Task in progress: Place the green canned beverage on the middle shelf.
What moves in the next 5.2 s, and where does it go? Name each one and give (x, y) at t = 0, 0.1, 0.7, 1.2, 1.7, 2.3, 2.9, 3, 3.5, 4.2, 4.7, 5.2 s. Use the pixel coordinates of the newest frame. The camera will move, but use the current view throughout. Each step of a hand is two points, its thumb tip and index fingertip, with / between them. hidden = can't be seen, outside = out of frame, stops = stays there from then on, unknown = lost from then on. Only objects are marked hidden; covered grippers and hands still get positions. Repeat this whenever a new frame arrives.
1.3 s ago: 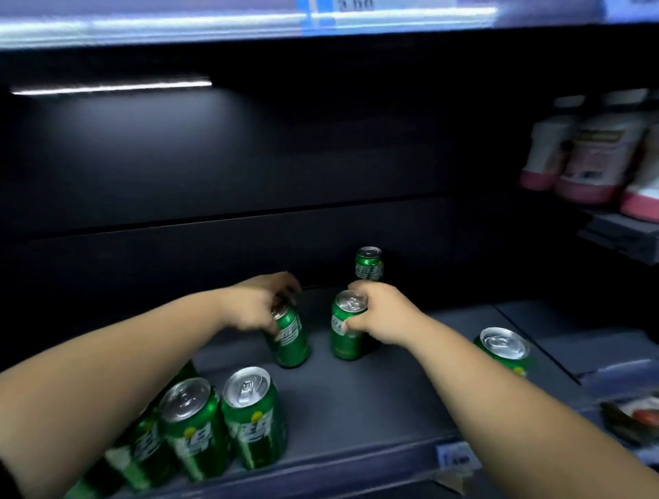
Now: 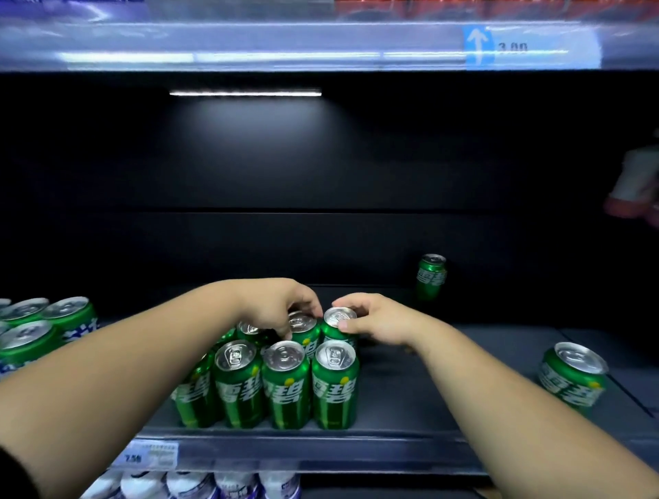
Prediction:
green Sprite can: (339, 326) (338, 325) (336, 330) (351, 340) stops
green Sprite can: (431, 277) (431, 277) (431, 277) (431, 277) (431, 277) (430, 275) (430, 325) (420, 334) (382, 362) (380, 334) stops
green Sprite can: (571, 377) (571, 377) (571, 377) (571, 377) (562, 386) (497, 313) (493, 323) (480, 336) (427, 387) (382, 390) (382, 388) (379, 385)
left hand: (287, 339)/(319, 317) (286, 341)/(317, 319) (294, 338)/(318, 321) (346, 310)/(339, 306) (448, 297)/(451, 282) (435, 275)/(429, 247) (441, 318)/(432, 297) (428, 331)/(423, 307) (392, 358)/(390, 320) (350, 413)/(359, 318) (346, 410)/(352, 315) (346, 409)/(352, 313)
right hand: (338, 326)/(331, 307) (337, 326)/(331, 309) (340, 333)/(333, 321) (367, 318)/(366, 295) (573, 389)/(549, 345) (492, 307)/(496, 284) (490, 321)/(487, 300) (480, 334)/(474, 312) (421, 389)/(423, 355) (367, 389)/(381, 336) (367, 390)/(395, 299) (365, 408)/(393, 312)

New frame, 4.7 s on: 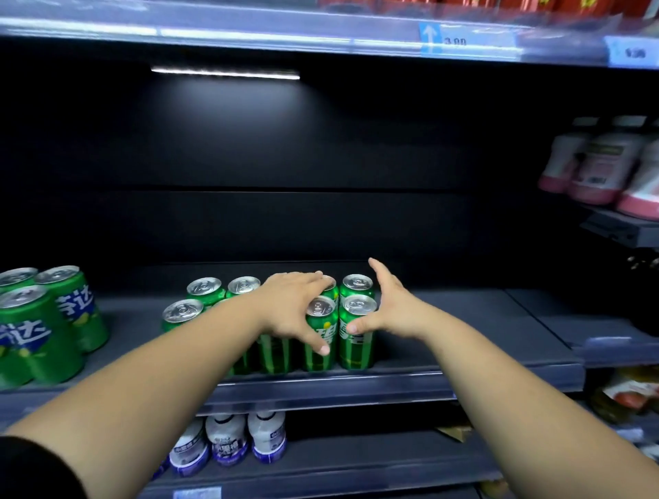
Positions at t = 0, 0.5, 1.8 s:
left hand: (328, 349)/(331, 276) (328, 349)/(330, 274) (301, 342)/(296, 278)
right hand: (345, 332)/(368, 261) (343, 348)/(366, 274) (384, 328)/(382, 283)

